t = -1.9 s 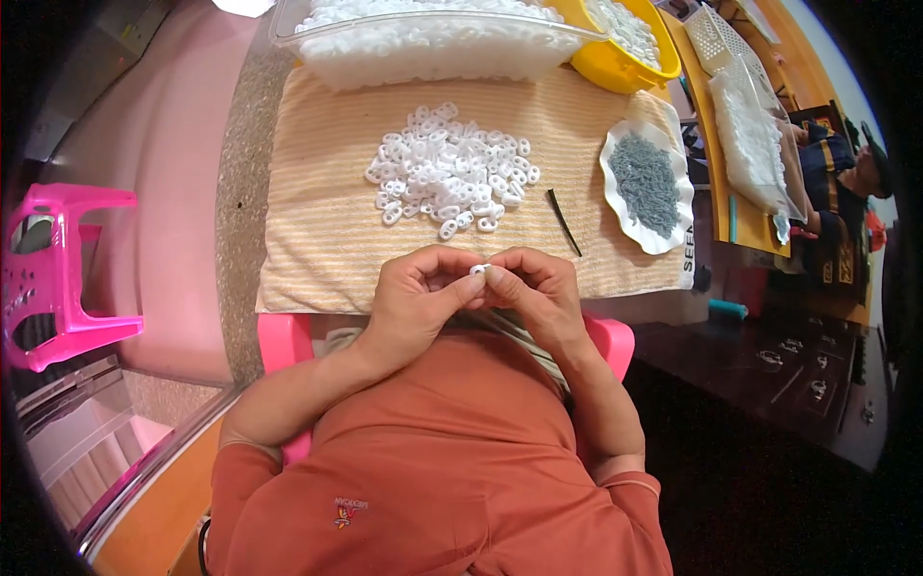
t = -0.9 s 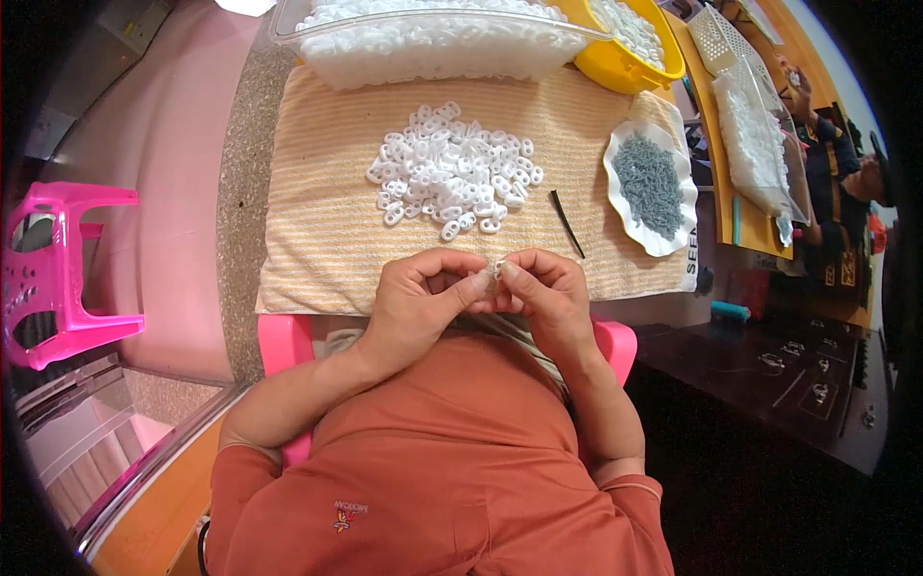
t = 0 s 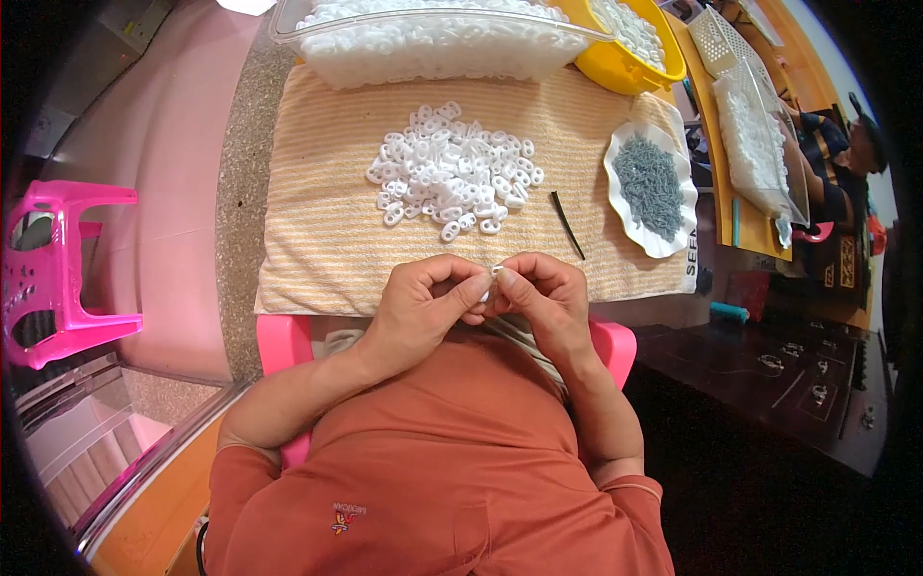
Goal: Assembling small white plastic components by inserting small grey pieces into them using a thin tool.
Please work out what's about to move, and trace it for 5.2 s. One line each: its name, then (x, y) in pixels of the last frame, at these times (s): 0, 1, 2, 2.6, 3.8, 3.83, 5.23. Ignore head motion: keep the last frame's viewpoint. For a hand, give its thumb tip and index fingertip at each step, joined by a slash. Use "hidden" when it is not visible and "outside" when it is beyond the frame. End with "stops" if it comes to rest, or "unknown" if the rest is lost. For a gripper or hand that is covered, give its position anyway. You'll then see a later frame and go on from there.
left hand: (483, 279)/(492, 282) (481, 299)/(482, 293) (489, 306)/(486, 293) (478, 285)/(488, 270) stops

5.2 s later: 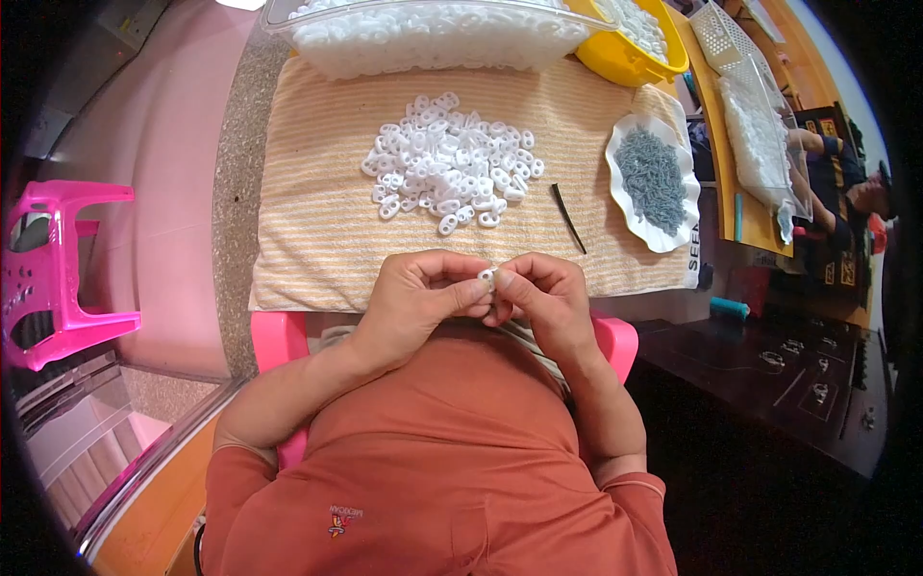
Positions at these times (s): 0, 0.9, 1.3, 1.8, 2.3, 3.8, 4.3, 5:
small white plastic insert: (493, 271) (498, 275) (499, 273) (505, 287) (506, 299) hidden hidden hidden
white oval two-hole plastic housing: (486, 279) (491, 283) (491, 282) (496, 291) (498, 302) stops
left hand: (479, 284)/(488, 266) (481, 282)/(494, 273) (482, 280)/(497, 271) (484, 289)/(493, 276) (483, 298)/(491, 286) (488, 311)/(463, 307) (485, 309)/(466, 298) (486, 307)/(468, 293)
right hand: (503, 273)/(491, 282) (505, 278)/(495, 270) (507, 278)/(494, 267) (508, 300)/(497, 276) (504, 314)/(502, 286) (494, 334)/(503, 304) (492, 329)/(499, 299) (495, 328)/(494, 293)

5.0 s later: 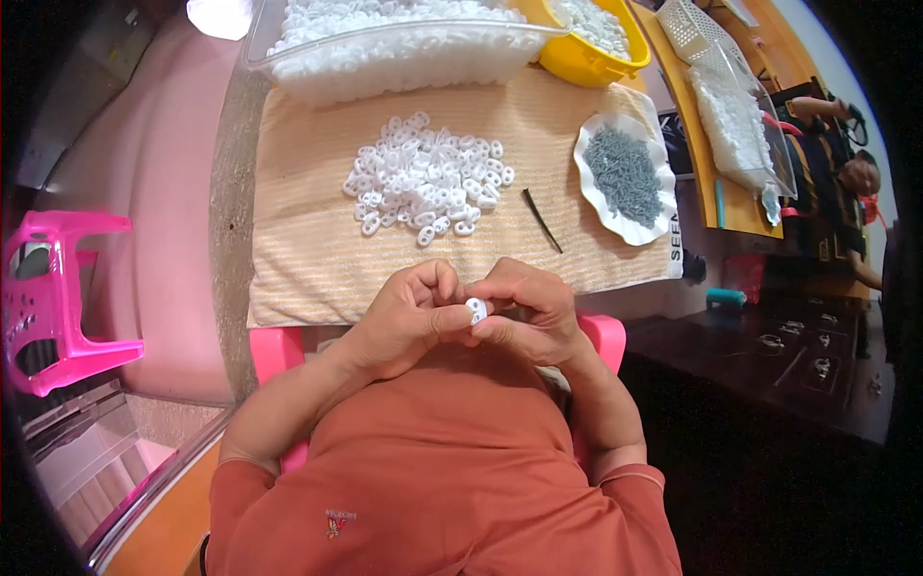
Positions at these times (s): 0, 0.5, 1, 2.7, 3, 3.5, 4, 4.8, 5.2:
white oval two-hole plastic housing: (476, 310) (506, 272) hidden hidden hidden hidden hidden hidden hidden
left hand: (465, 311)/(448, 299) (468, 307)/(457, 298) (465, 308)/(458, 301) (470, 303)/(460, 300) (471, 302)/(463, 300) (477, 304)/(465, 306) (480, 306)/(466, 307) (477, 298)/(466, 301) (456, 271)/(461, 264)
right hand: (474, 329)/(472, 297) (502, 283)/(504, 271) (621, 179)/(624, 176) (619, 58)/(628, 63) (578, 82)/(583, 66) (462, 235)/(455, 211) (467, 220)/(459, 201) (485, 205)/(483, 195) (469, 258)/(467, 247)

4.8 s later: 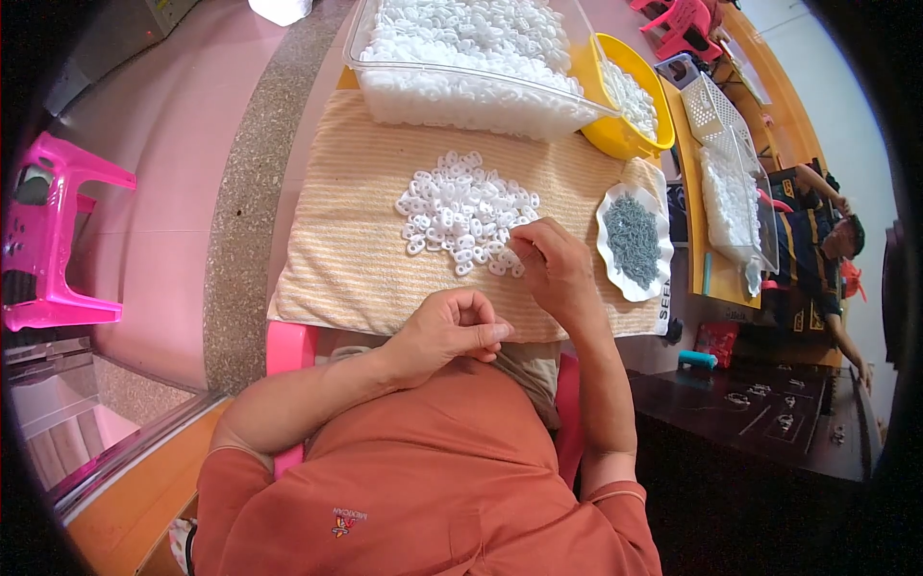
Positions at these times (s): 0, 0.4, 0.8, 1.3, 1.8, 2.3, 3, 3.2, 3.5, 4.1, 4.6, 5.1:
small white plastic component: hidden (495, 289) (490, 296) (493, 312) (499, 324) (499, 324) (502, 328) (501, 330) (499, 333) (496, 340) hidden hidden
small grey spring: hidden hidden hidden hidden hidden hidden (545, 310) (508, 326) hidden hidden hidden hidden
left hand: (504, 327)/(492, 328) (489, 300)/(491, 295) (480, 300)/(484, 300) (485, 306)/(484, 306) (490, 316)/(491, 314) (491, 317)/(491, 315) (495, 324)/(494, 320) (500, 332)/(504, 328) (500, 332)/(505, 332) (494, 323)/(500, 328) (497, 326)/(495, 330) (496, 330)/(493, 329)
right hand: (519, 246)/(520, 238) (501, 290)/(500, 281) (498, 306)/(495, 294) (590, 293)/(599, 278) (610, 285)/(622, 271) (608, 279)/(614, 274) (548, 315)/(553, 309) (516, 331)/(516, 322) (510, 332)/(507, 325) (509, 328)/(500, 317) (508, 324)/(503, 330) (508, 327)/(500, 327)

